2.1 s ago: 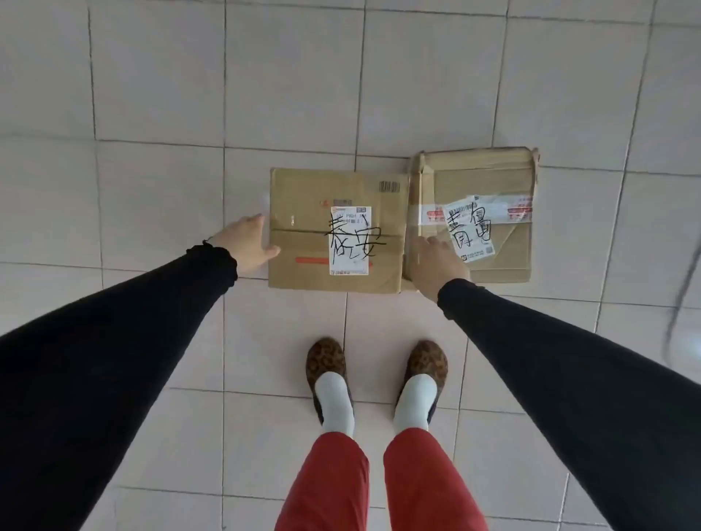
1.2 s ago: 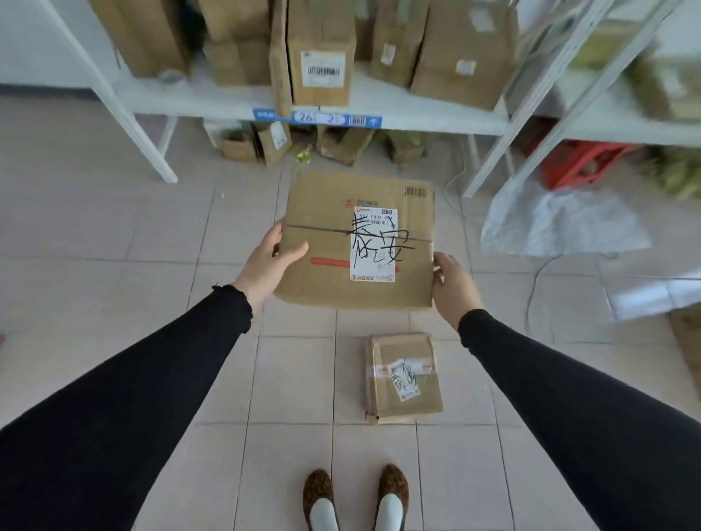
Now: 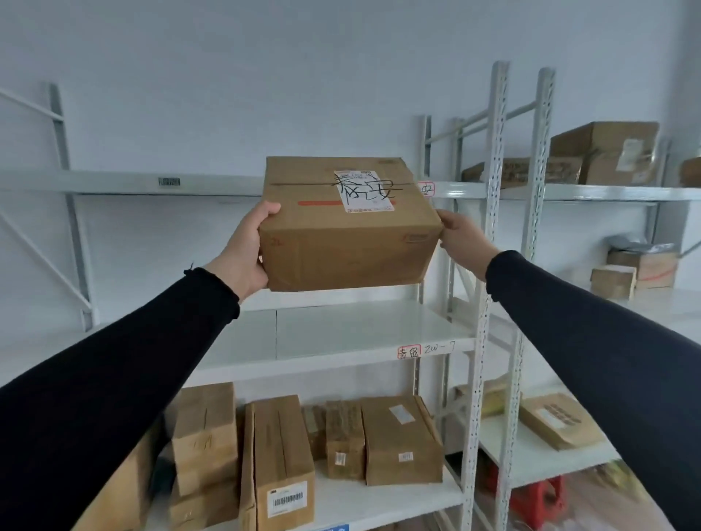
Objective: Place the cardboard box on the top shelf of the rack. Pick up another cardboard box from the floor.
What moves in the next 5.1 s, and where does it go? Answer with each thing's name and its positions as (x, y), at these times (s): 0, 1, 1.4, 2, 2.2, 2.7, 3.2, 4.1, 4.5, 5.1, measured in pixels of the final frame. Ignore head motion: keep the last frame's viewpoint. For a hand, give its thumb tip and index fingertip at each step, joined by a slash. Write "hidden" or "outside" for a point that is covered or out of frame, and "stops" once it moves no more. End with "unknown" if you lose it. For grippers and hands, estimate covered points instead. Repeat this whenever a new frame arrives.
brown cardboard box with red stripe marked 泰安: (348, 222) (362, 143) (375, 140) (392, 157) (393, 158) (390, 161) (386, 163) (365, 173) hidden hidden
left hand: (285, 206)/(293, 217) (326, 123)/(321, 133) (345, 120)/(340, 128) (358, 129)/(359, 144) (362, 144)/(349, 140) (356, 159)/(348, 150) (348, 169)/(340, 160) (299, 275)/(299, 261) (281, 395)/(280, 375) outside
right hand: (432, 227)/(412, 221) (426, 175)/(422, 173) (428, 170)/(427, 173) (441, 170)/(432, 171) (432, 166)/(433, 175) (419, 171)/(424, 178) (417, 174)/(423, 176) (364, 281)/(364, 269) (356, 393)/(353, 379) outside

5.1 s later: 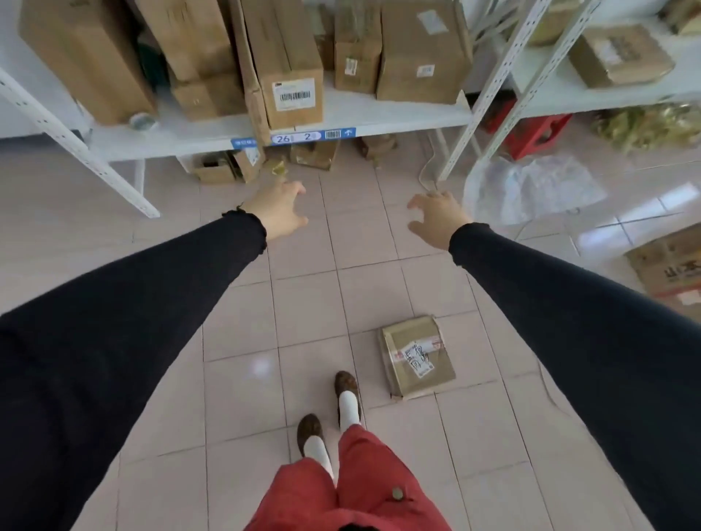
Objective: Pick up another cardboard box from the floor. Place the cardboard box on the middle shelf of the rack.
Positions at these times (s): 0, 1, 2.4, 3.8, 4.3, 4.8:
flat cardboard box with red-and-white tape marked 青岛: (417, 356) (417, 356) (465, 238) outside outside outside
left hand: (306, 220)/(300, 194) (404, 396)/(391, 382) (440, 258)/(413, 259) outside outside outside
right hand: (414, 222)/(413, 208) (487, 372)/(480, 358) (529, 265)/(514, 265) outside outside outside

